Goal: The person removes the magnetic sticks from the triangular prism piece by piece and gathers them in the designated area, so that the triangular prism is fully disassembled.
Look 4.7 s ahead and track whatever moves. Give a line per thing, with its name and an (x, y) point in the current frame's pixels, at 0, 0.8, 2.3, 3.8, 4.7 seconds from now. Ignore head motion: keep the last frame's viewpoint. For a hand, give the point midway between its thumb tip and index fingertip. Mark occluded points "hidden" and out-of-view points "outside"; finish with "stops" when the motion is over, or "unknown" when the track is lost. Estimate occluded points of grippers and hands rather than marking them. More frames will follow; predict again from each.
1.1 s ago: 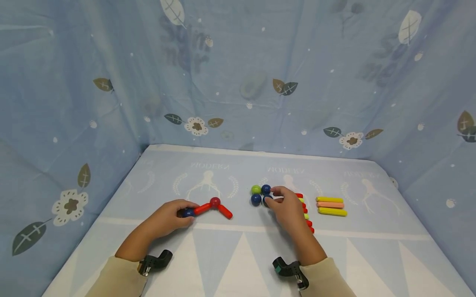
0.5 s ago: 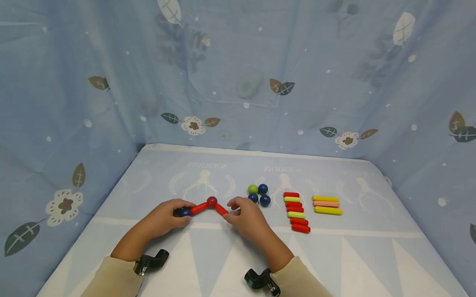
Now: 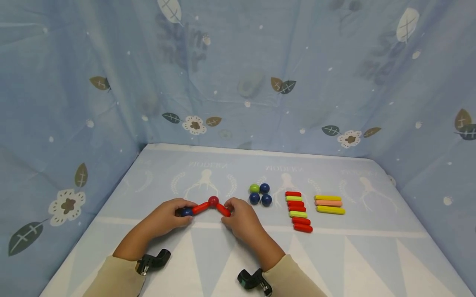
short red magnetic stick: (223, 210) (225, 208) (238, 198) (292, 189) hidden
right hand: (220, 214) (223, 211) (238, 200) (295, 189) (278, 183)

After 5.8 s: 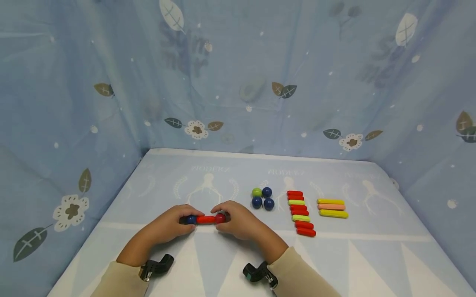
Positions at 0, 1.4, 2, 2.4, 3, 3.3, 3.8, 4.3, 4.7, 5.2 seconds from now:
red magnetic ball: (220, 219) (221, 222) (223, 221) (236, 218) (255, 216) (259, 213) stops
right hand: (211, 220) (212, 225) (214, 223) (228, 218) (250, 215) stops

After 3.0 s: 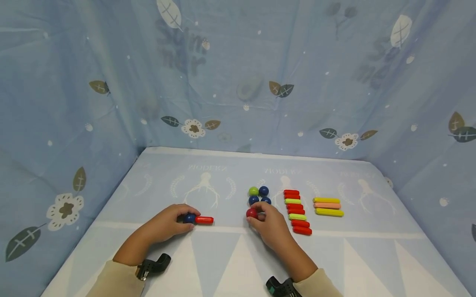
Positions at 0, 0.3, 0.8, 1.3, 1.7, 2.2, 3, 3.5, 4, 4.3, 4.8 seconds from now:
right hand: (246, 214) (251, 212) (252, 211) (252, 211) (252, 211) (249, 213) (218, 223) (208, 225) (206, 224) (207, 221) (205, 225)

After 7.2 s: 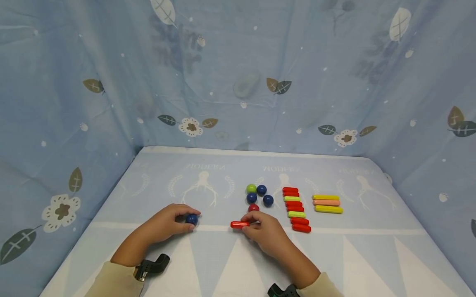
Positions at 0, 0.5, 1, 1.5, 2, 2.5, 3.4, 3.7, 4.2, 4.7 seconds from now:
short red magnetic stick: (239, 224) (255, 215) (277, 198) (291, 184) stops
dark blue magnetic ball: (191, 219) (191, 219) (192, 219) (191, 219) (191, 219) (192, 218) (192, 219) (192, 220) (193, 219) (206, 217)
left hand: (195, 221) (196, 221) (196, 220) (196, 221) (195, 221) (196, 220) (196, 220) (196, 221) (197, 221) (207, 219)
right hand: (239, 227) (255, 216) (278, 198) (292, 184) (293, 180) (291, 184) (295, 181) (283, 189) (270, 207) (265, 212)

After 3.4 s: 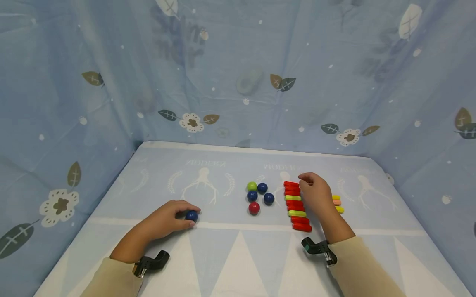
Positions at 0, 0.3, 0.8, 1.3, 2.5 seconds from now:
dark blue magnetic ball: (192, 216) (192, 217) (193, 217) (206, 215) (245, 209)
left hand: (195, 218) (196, 219) (197, 219) (207, 217) (245, 212)
right hand: (297, 180) (284, 189) (271, 206) (266, 211) (262, 217)

